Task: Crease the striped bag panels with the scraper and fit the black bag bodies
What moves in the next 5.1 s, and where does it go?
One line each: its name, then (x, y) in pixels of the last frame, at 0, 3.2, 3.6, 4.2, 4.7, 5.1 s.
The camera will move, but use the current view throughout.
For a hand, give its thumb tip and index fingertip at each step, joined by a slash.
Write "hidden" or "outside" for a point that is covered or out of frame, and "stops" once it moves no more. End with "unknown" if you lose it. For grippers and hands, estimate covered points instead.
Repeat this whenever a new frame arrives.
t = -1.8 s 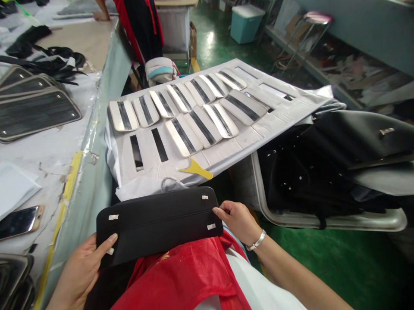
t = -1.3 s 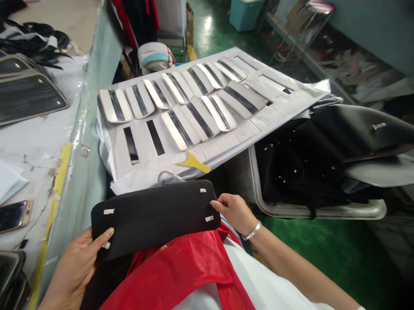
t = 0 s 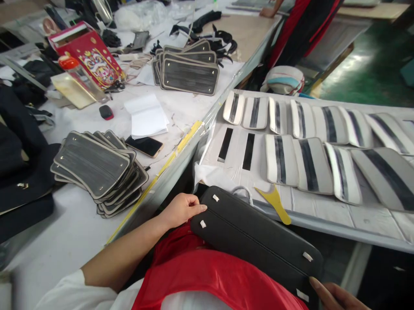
black bag base panel with metal feet: (256, 241) (253, 240) (254, 240) (252, 236) (251, 246) (250, 250)

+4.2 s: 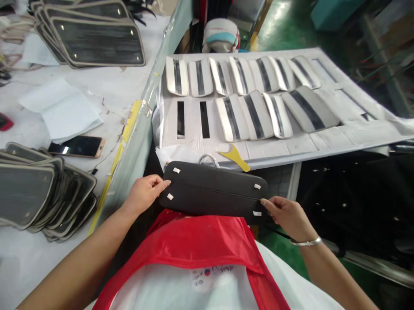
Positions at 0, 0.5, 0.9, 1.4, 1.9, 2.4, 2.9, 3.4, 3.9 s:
black bag base panel with metal feet: (213, 190) (213, 198) (212, 201) (213, 202) (207, 199) (204, 194) (197, 192) (190, 192) (188, 190)
left hand: (170, 182)/(162, 192) (168, 186)/(161, 193) (167, 187)/(160, 194) (167, 187)/(157, 193) (165, 186)/(156, 192) (165, 182)/(157, 190) (165, 180)/(157, 189) (164, 198)/(155, 190) (165, 181)/(156, 189)
right hand: (261, 199)/(270, 212) (254, 205)/(259, 206) (202, 221)/(198, 211) (195, 220)/(184, 213) (186, 218)/(181, 212) (172, 171)/(174, 163) (166, 167)/(173, 171) (166, 165)/(175, 169) (165, 163)/(172, 169)

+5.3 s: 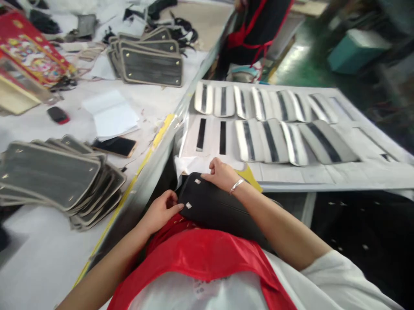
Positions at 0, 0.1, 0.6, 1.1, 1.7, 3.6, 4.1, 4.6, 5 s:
black bag base panel with metal feet: (223, 209) (229, 208) (236, 208) (234, 210) (230, 211) (218, 223) (250, 222) (241, 209) (240, 208)
left hand: (183, 204)/(178, 202) (186, 196)/(182, 184) (234, 191)/(234, 183) (220, 192)/(217, 180) (206, 190)/(212, 171) unknown
right hand: (207, 175)/(213, 169) (241, 179)/(246, 173) (286, 219)/(286, 216) (281, 226)/(292, 236) (297, 234)/(296, 240) (207, 210)/(213, 219) (240, 203)/(235, 211) (284, 226)/(294, 239) (285, 221)/(297, 235)

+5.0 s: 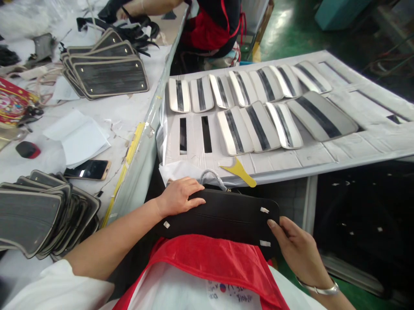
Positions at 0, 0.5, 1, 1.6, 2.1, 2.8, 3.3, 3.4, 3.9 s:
black bag base panel with metal feet: (219, 217) (220, 219) (218, 221) (223, 223) (227, 224) (228, 235) (223, 225) (222, 231) (211, 232)
left hand: (205, 201)/(206, 190) (209, 221)/(207, 189) (235, 215)/(232, 197) (273, 209)/(268, 204) (277, 208)/(275, 209) (281, 229)/(279, 211) (280, 240)/(285, 223) (278, 250)/(281, 240) (274, 272)/(281, 258)
right hand: (270, 223)/(285, 238) (268, 223)/(282, 240) (270, 223)/(281, 240) (273, 223)/(281, 238) (273, 227)/(277, 238) (277, 256)/(280, 275) (273, 267)/(276, 285) (277, 273)/(279, 289) (296, 265)/(291, 260)

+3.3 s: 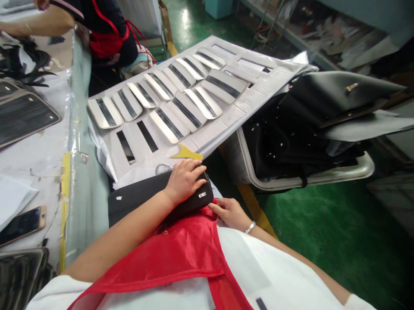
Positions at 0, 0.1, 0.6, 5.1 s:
black bag base panel with metal feet: (160, 195) (159, 199) (154, 205) outside
left hand: (206, 182)/(206, 169) (205, 188)/(208, 181) (206, 204)/(211, 193) unknown
right hand: (210, 203)/(218, 213) (213, 205)/(221, 215) (218, 191)/(219, 191) outside

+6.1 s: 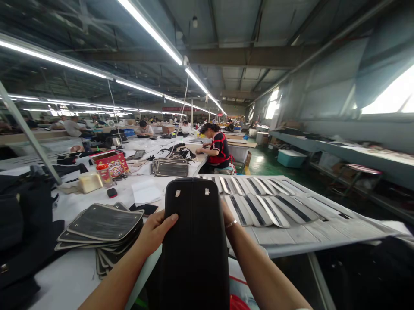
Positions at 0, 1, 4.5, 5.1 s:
black bag base panel with metal feet: (194, 258) (205, 247) hidden hidden
black leather bag body with wrapped handle: (195, 267) (170, 274) (343, 299) (324, 305)
left hand: (179, 216)/(181, 222) (187, 200)/(185, 202) unknown
right hand: (214, 187)/(212, 197) (213, 201)/(220, 210) outside outside

